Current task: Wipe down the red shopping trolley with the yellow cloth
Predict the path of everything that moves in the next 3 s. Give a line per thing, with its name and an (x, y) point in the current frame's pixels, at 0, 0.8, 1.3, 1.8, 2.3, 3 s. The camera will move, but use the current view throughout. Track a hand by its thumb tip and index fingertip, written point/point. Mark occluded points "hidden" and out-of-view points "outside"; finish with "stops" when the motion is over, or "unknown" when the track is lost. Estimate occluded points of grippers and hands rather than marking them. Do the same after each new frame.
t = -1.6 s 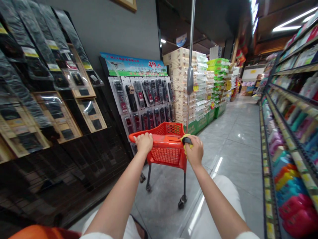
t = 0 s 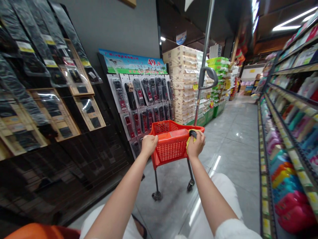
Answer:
yellow cloth with black trim: (192, 136) (206, 130) (184, 135) (190, 134) (176, 140) (182, 130)
left hand: (157, 136)/(156, 145) (159, 136)/(157, 145) (160, 135)/(161, 143) (163, 132)/(171, 140) (154, 127)/(169, 134) (156, 130)/(167, 141)
right hand: (193, 137)/(193, 130) (201, 123)/(201, 126) (186, 139)/(185, 133) (188, 134)/(189, 130) (176, 142)/(174, 136) (181, 131)/(181, 128)

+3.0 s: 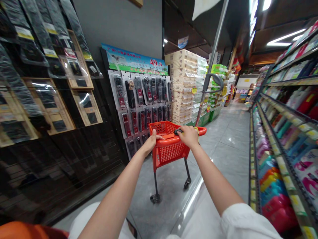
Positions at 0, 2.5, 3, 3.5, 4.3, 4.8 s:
red shopping trolley: (170, 143) (170, 146) (169, 145) (169, 144) (176, 141) (179, 140)
yellow cloth with black trim: (181, 131) (186, 151) (181, 152) (181, 157) (186, 149) (184, 150)
left hand: (155, 129)/(166, 141) (184, 144)/(179, 138) (183, 142)/(177, 138) (182, 142)/(177, 136) (191, 138)/(187, 131) (173, 144)/(169, 140)
right hand: (180, 132)/(180, 130) (194, 139)/(190, 137) (184, 150)/(185, 144) (184, 154)/(182, 151) (190, 145)/(193, 144) (186, 149)/(193, 148)

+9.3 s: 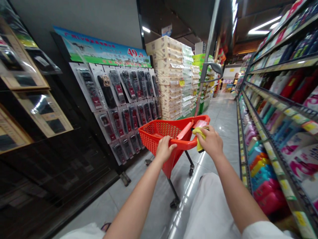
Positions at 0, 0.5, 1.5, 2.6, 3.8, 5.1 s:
red shopping trolley: (168, 141) (162, 144) (161, 149) (155, 163) (170, 173) (159, 175)
yellow cloth with black trim: (200, 138) (200, 144) (212, 140) (193, 145) (168, 128) (176, 134)
left hand: (176, 145)/(173, 140) (179, 149)/(175, 145) (180, 150)/(176, 149) (168, 170)/(163, 169) (151, 146)/(149, 145) (136, 150)/(133, 151)
right hand: (197, 135)/(197, 132) (192, 135)/(195, 136) (207, 134)/(209, 133) (194, 142)/(194, 139) (169, 130)/(168, 127) (178, 129)/(173, 127)

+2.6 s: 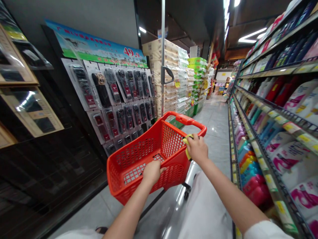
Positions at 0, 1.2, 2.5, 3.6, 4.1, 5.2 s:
red shopping trolley: (152, 163) (166, 173) (155, 175) stops
yellow cloth with black trim: (188, 145) (164, 129) (172, 134) (133, 121) (138, 123) (160, 120)
left hand: (164, 169)/(159, 168) (147, 146)/(145, 145) (132, 150)/(129, 151) (131, 143)/(130, 144) stops
right hand: (189, 142)/(189, 139) (165, 130)/(164, 127) (174, 130)/(169, 127) (134, 121)/(130, 120) (141, 123)/(135, 120) (166, 123)/(159, 124)

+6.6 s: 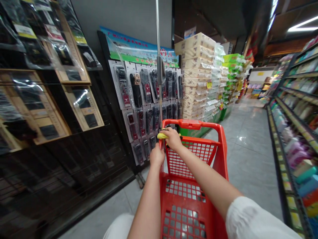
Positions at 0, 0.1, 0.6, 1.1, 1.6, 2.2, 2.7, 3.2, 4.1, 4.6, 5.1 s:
red shopping trolley: (187, 189) (187, 189) (184, 182) (184, 186) (186, 196) (185, 196) (185, 192) (186, 194) (186, 185) stops
yellow cloth with black trim: (162, 136) (160, 137) (156, 101) (158, 107) (160, 160) (166, 161) (170, 133) (198, 144) (177, 143) (196, 146) (197, 160)
left hand: (162, 150)/(161, 146) (162, 149)/(161, 147) (160, 145)/(160, 145) (159, 144)/(161, 143) (140, 151)/(161, 151) (154, 148)/(163, 148) (163, 153)/(163, 146) stops
right hand: (168, 137)/(161, 131) (166, 139)/(158, 136) (161, 103)/(156, 95) (160, 110)/(154, 107) (164, 162)/(155, 157) (173, 164)/(164, 159) (170, 143)/(163, 140) (198, 149)/(196, 152) (178, 149)/(177, 142) (200, 149)/(204, 142) (196, 156)/(200, 151)

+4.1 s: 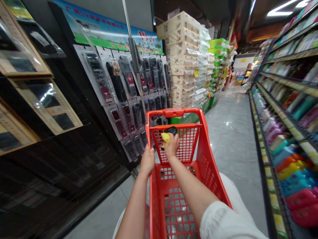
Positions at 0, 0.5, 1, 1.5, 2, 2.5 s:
yellow cloth with black trim: (167, 136) (187, 136) (188, 150) (175, 151) (165, 156) (160, 154)
right hand: (169, 142)/(168, 135) (191, 139)/(194, 131) (188, 146)/(191, 141) (178, 154)/(176, 148) (168, 158)/(164, 153) (155, 162)/(153, 163)

